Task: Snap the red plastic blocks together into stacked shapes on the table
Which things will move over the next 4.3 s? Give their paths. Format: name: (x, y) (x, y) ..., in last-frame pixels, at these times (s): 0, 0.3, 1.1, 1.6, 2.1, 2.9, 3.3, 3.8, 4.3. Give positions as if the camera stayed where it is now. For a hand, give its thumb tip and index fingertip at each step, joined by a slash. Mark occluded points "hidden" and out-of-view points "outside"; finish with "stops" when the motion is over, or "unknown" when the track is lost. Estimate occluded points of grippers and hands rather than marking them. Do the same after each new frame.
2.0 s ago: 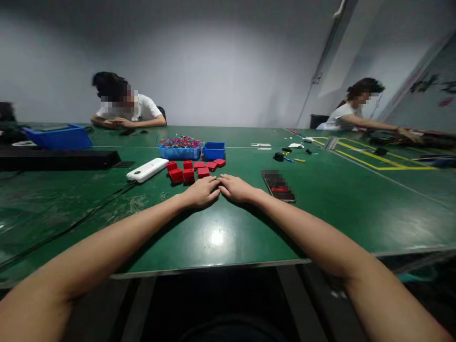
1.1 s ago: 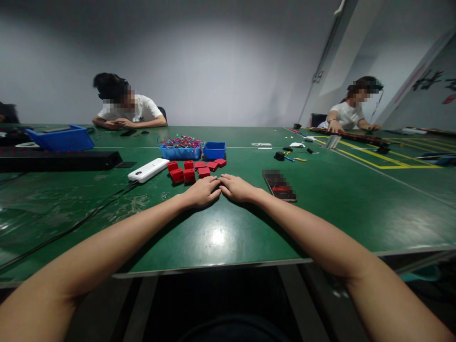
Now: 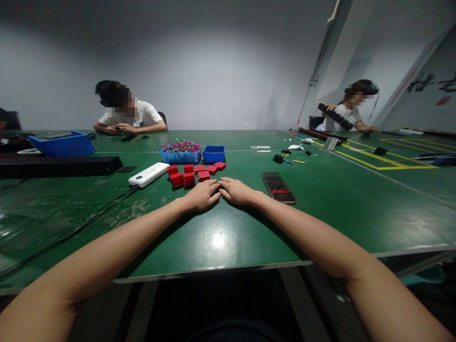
red U-shaped plastic block: (189, 177) (189, 177) (190, 175) (195, 177) (219, 190) (216, 186) (223, 179) stops
left hand: (220, 195)/(221, 187) (219, 195)/(221, 187) (199, 182)/(197, 172) (203, 184)/(203, 180) (232, 212)/(240, 202) (222, 193)/(217, 184) (220, 193)/(225, 188) (216, 194)/(218, 185) (216, 182)/(218, 184)

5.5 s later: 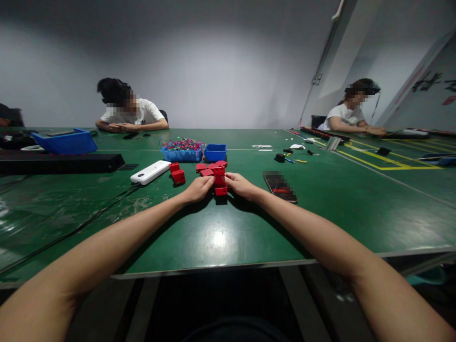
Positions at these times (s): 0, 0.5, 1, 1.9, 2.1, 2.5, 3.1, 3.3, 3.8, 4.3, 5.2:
left hand: (217, 178)/(219, 186) (217, 179)/(219, 187) (216, 179)/(216, 188) (216, 179)/(217, 187) (216, 179)/(217, 187) (216, 179)/(219, 186) (219, 180)/(223, 183) (219, 180)/(222, 179) (220, 182)/(222, 170) (219, 179)/(213, 172) (217, 174)/(215, 177)
right hand: (216, 177)/(214, 181) (216, 177)/(214, 182) (216, 179)/(215, 182) (218, 178)/(215, 181) (217, 180)/(215, 182) (216, 180)/(214, 182) (217, 178)/(216, 181) (219, 174)/(217, 180) (219, 178)/(220, 182) (223, 166)/(221, 171) (219, 177)/(221, 168)

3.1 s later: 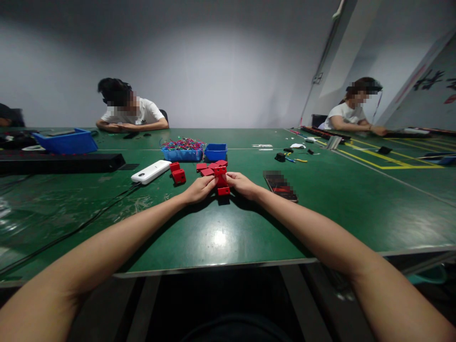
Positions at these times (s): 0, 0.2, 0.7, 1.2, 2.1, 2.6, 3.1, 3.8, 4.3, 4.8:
red U-shaped plastic block: (222, 181) (223, 179) (223, 182) (221, 176) (220, 176) (221, 177) (218, 171) (219, 171) (222, 178) (215, 177)
left hand: (219, 180)/(223, 183) (219, 180)/(223, 178) (221, 181)/(222, 169) (219, 178)/(214, 172) (217, 173)/(215, 177) (220, 180)/(214, 166) (213, 168)/(212, 176) (217, 178)/(214, 167) (223, 185)/(220, 174) (215, 172)/(211, 169)
right hand: (218, 177)/(217, 180) (220, 173)/(218, 179) (220, 177)/(220, 182) (224, 166)/(221, 171) (220, 177)/(222, 168) (229, 162)/(222, 170) (220, 173)/(220, 171) (227, 163)/(219, 175) (219, 175)/(218, 179) (216, 183)/(217, 181)

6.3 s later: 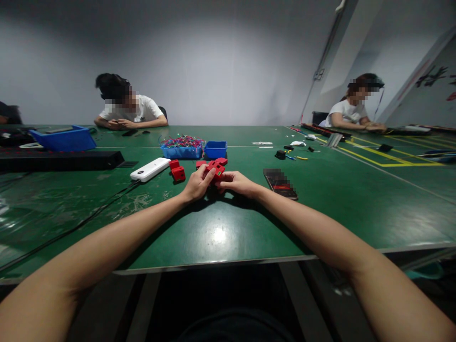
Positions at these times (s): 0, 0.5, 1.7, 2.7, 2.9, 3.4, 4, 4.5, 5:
red U-shaped plastic block: (217, 174) (209, 171) (229, 174) (224, 178) stops
left hand: (215, 169)/(212, 175) (199, 154)/(203, 170) (225, 186)/(231, 181) (218, 178)/(217, 179) (218, 177)/(218, 179) (217, 176)/(219, 176) (217, 175)/(217, 185) stops
right hand: (216, 186)/(217, 182) (216, 183)/(218, 175) (224, 174)/(222, 172) (222, 177)/(221, 170) (221, 176)/(218, 171) (220, 177)/(215, 170) (220, 176)/(218, 171) stops

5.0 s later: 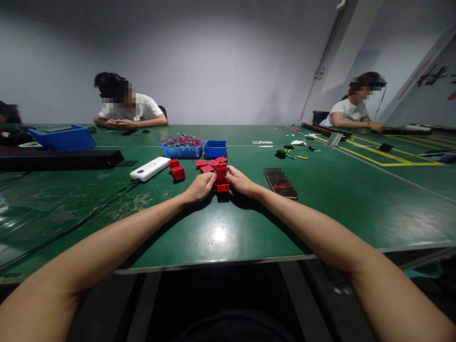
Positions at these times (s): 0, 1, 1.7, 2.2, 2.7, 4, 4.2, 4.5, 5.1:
red U-shaped plastic block: (222, 179) (222, 178) (222, 178) (223, 176) (220, 177) (223, 172) (222, 172) (220, 170) (219, 167)
left hand: (217, 175)/(218, 184) (218, 175)/(223, 181) (218, 175)/(222, 182) (220, 175)/(220, 172) (214, 169)/(215, 172) (219, 176)/(214, 165) (220, 174)/(214, 166) (218, 169)/(212, 171) (214, 164)/(209, 175)
right hand: (221, 175)/(219, 171) (219, 179)/(218, 171) (219, 177)/(216, 171) (223, 178)/(216, 168) (223, 166)/(219, 170) (234, 164)/(228, 166) (233, 162)/(226, 165) (228, 161)/(224, 168) (222, 164)/(223, 173)

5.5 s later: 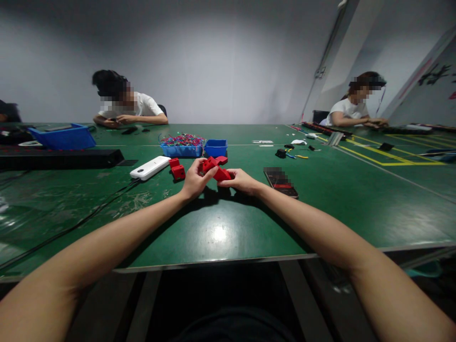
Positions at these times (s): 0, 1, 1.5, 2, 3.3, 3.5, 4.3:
left hand: (217, 168)/(211, 163) (214, 163)/(214, 167) (210, 160)/(210, 174) (208, 160)/(212, 174) (215, 175)/(210, 168) (212, 173)/(211, 165) (217, 175)/(216, 169)
right hand: (218, 185)/(218, 180) (225, 161)/(223, 171) (224, 162)/(224, 171) (226, 161)/(226, 171) (215, 182)/(216, 174) (216, 185)/(217, 175) (221, 186)/(211, 182)

